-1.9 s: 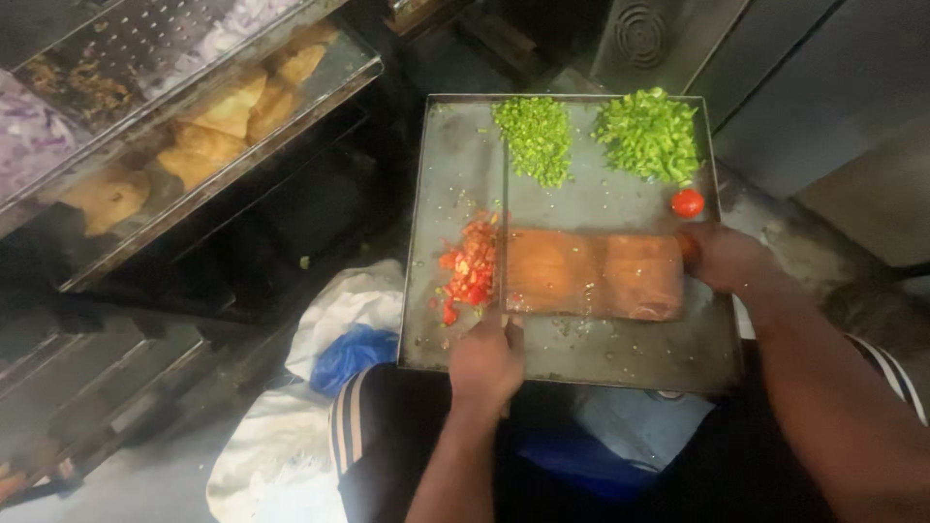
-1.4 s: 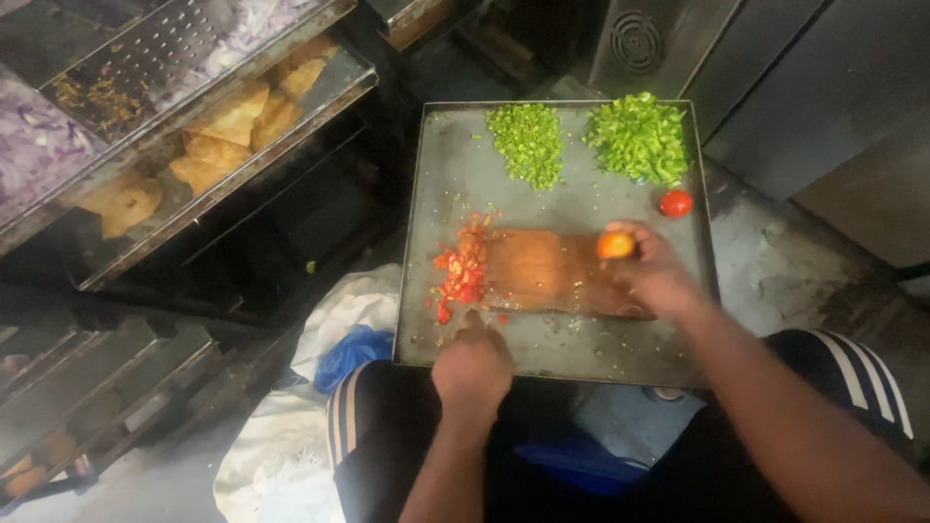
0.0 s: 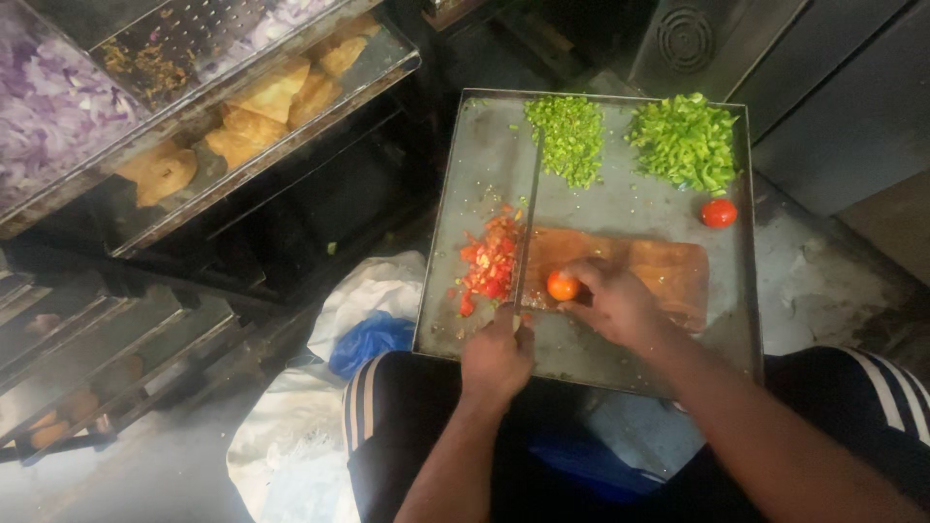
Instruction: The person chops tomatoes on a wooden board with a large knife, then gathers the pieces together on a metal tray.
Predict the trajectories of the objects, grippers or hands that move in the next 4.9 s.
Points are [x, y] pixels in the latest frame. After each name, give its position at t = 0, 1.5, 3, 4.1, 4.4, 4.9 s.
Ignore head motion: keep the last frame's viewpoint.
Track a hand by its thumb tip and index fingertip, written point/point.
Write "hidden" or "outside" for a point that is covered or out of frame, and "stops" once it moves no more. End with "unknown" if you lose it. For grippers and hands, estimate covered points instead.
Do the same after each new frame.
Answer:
large knife with wooden handle: [523, 261] [558, 279] [536, 250] [549, 267] stops
orange-red tomato: [564, 285] [561, 270] stops
left hand: [524, 327]/[511, 308] [545, 347]/[531, 329] [539, 314]/[526, 316] [543, 323]/[533, 317] [549, 323]/[529, 317] [548, 319]/[531, 309]
right hand: [569, 308]/[568, 275] [564, 294]/[578, 265] [575, 279]/[576, 248] [569, 280]/[570, 256] stops

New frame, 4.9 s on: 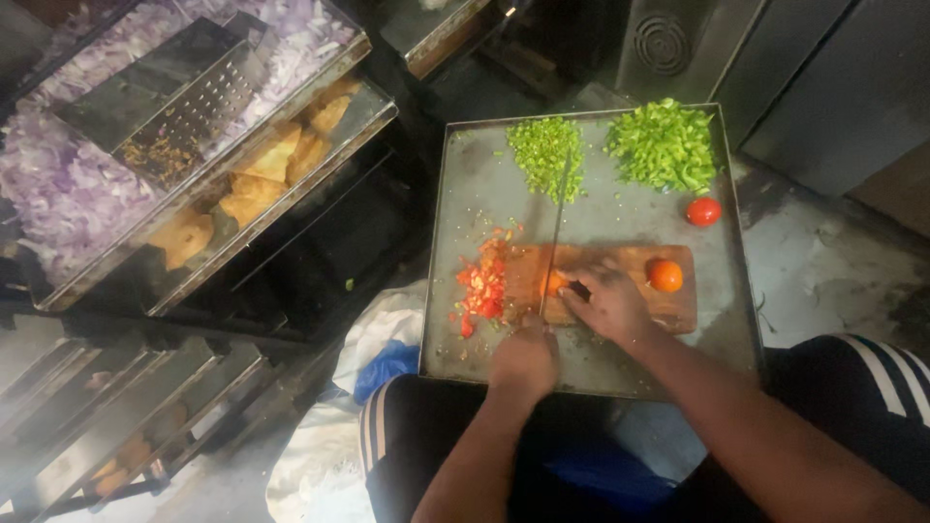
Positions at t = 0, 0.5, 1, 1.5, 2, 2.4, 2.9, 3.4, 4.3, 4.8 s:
large knife with wooden handle: [548, 279] [543, 292] [550, 275] [552, 276] [546, 290] [551, 278] [556, 275] [553, 273] [554, 268] [532, 259]
left hand: [547, 335]/[532, 326] [543, 353]/[528, 349] [552, 334]/[537, 337] [557, 332]/[545, 329] [547, 354]/[530, 352] [554, 341]/[538, 343] [562, 342]/[551, 346] [557, 343]/[543, 346] [557, 341]/[542, 343] [541, 339]/[527, 331]

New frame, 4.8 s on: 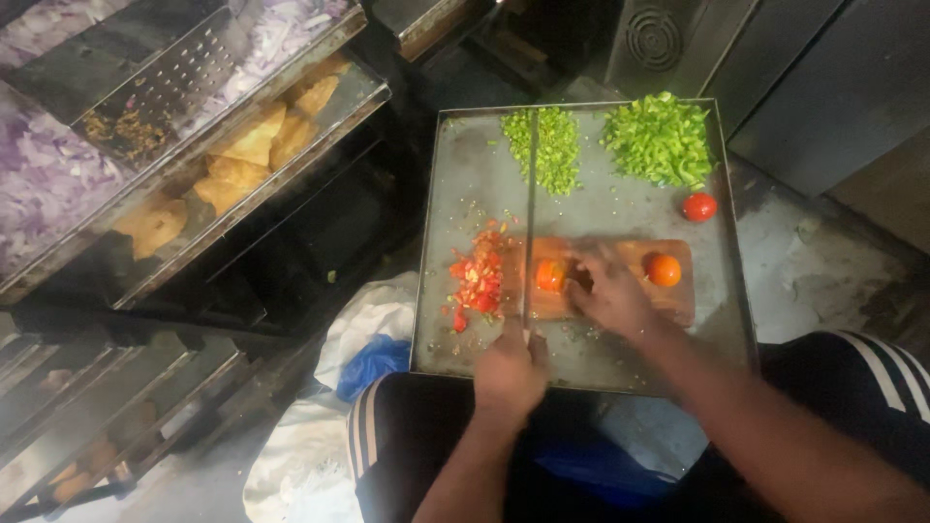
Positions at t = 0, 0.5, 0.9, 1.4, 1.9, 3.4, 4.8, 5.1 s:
large knife with wooden handle: [529, 253] [558, 256] [495, 255] [485, 252] [487, 243] [500, 248] [539, 286] [540, 267]
left hand: [537, 336]/[523, 327] [537, 332]/[525, 328] [500, 312]/[484, 308] [502, 308]/[487, 305] [504, 307]/[489, 302] [514, 311]/[499, 307] [546, 351]/[536, 345] [548, 324]/[526, 318]
right hand: [567, 286]/[567, 255] [581, 279]/[546, 268] [569, 278]/[539, 272] [566, 311]/[556, 302] [560, 358]/[557, 349] [589, 292]/[541, 273] [562, 286]/[563, 273] [566, 285]/[563, 270]

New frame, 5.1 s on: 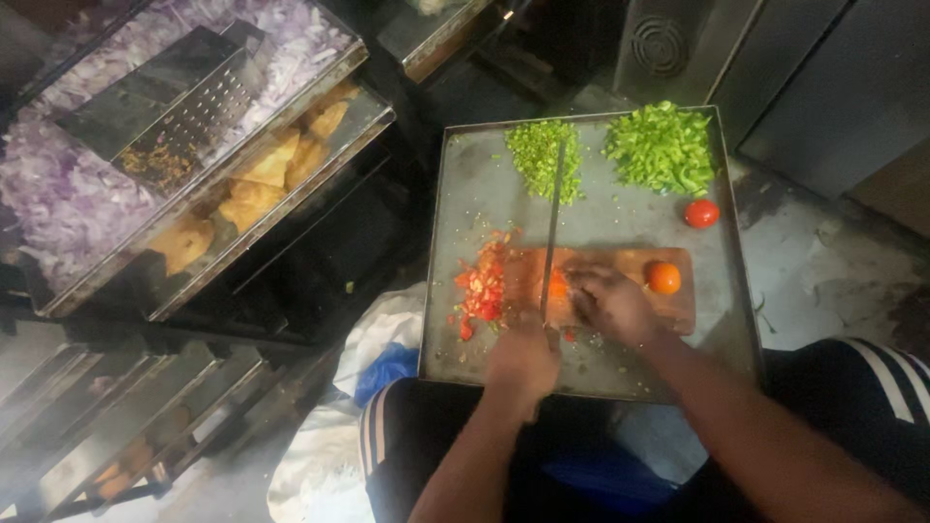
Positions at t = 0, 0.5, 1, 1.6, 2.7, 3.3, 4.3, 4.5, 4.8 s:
large knife with wooden handle: [548, 276] [560, 290] [554, 308] [559, 290] [560, 287] [533, 293] [530, 308] [533, 303] [533, 291]
orange-red tomato: [559, 283] [559, 279] [554, 275] [553, 271] [548, 271] [515, 269] hidden hidden hidden
orange-red tomato half: [664, 278] [664, 278] [664, 278] [664, 278] [664, 278] [652, 270] [546, 292] stops
left hand: [556, 333]/[536, 327] [568, 350]/[557, 349] [561, 360]/[543, 358] [571, 338]/[553, 344] [568, 345]/[559, 340] [545, 351]/[538, 350] [533, 362]/[524, 358] [540, 359]/[534, 360] [541, 334]/[532, 338]
right hand: [575, 294]/[572, 279] [574, 291]/[574, 282] [578, 292]/[578, 285] [577, 291]/[581, 287] [572, 297]/[576, 288] [649, 281]/[636, 252] [559, 296]/[558, 285] stops

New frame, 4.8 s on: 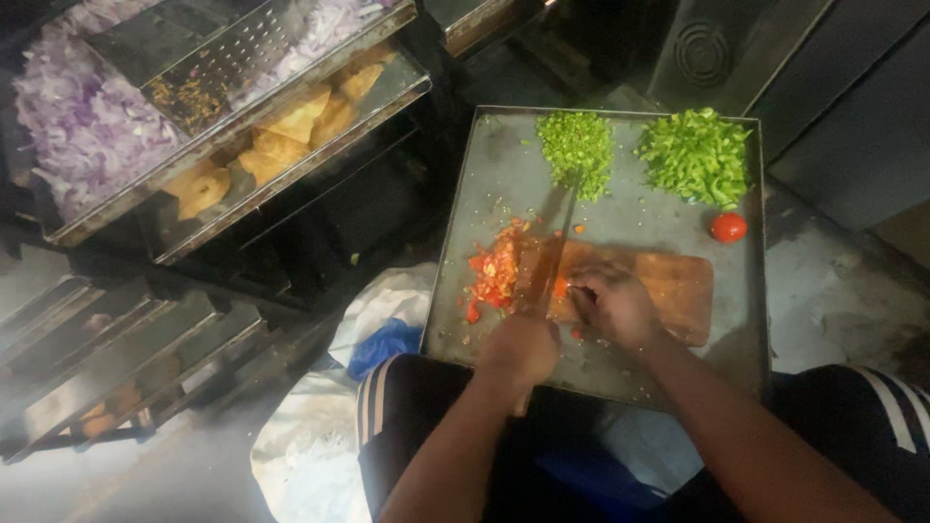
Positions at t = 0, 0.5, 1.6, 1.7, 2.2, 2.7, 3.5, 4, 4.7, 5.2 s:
large knife with wooden handle: [548, 283] [551, 279] [557, 278] [560, 276] [554, 287] [559, 279] [558, 281] [559, 286] [525, 278] [549, 290]
left hand: [551, 327]/[541, 330] [557, 324]/[548, 320] [567, 339]/[557, 337] [564, 335]/[555, 330] [559, 333]/[552, 335] [567, 333]/[558, 335] [565, 333]/[556, 326] [570, 328]/[557, 325] [535, 334]/[521, 332] [556, 346]/[546, 352]
right hand: [573, 292]/[574, 280] [573, 289]/[574, 280] [576, 290]/[576, 286] [576, 291]/[577, 282] [579, 293]/[578, 284] [579, 295]/[578, 284] [579, 292]/[577, 284] [578, 290]/[576, 280] [581, 327]/[555, 285] [586, 297]/[568, 265]

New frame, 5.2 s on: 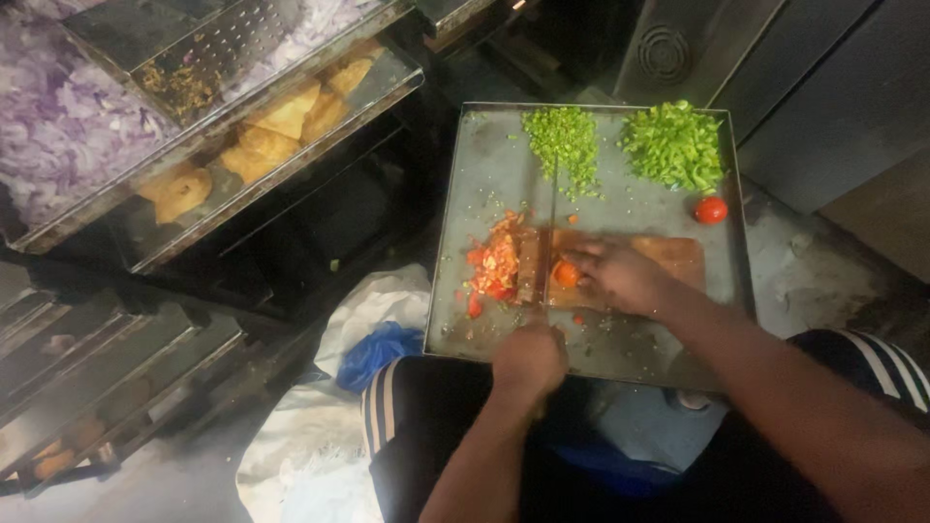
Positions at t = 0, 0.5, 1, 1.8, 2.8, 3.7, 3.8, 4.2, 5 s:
large knife with wooden handle: [546, 279] [536, 279] [545, 276] [543, 283] [550, 289] [556, 258] [555, 270] [561, 285] [544, 250]
orange-red tomato half: [567, 272] [562, 274] [563, 271] [553, 277] [551, 275] [549, 268] [548, 266] [550, 271] [559, 259]
left hand: [558, 333]/[547, 340] [554, 326]/[544, 331] [557, 324]/[540, 324] [553, 337]/[544, 333] [562, 343]/[552, 338] [564, 317]/[549, 307] [565, 319]/[546, 312] [571, 329]/[550, 325] [554, 315]/[534, 313]
right hand: [582, 284]/[563, 254] [577, 292]/[567, 258] [569, 285]/[568, 257] [572, 286]/[568, 274] [576, 286]/[577, 276] [578, 291]/[573, 279] [578, 289]/[576, 279] [578, 284]/[581, 277] [590, 275]/[580, 259]

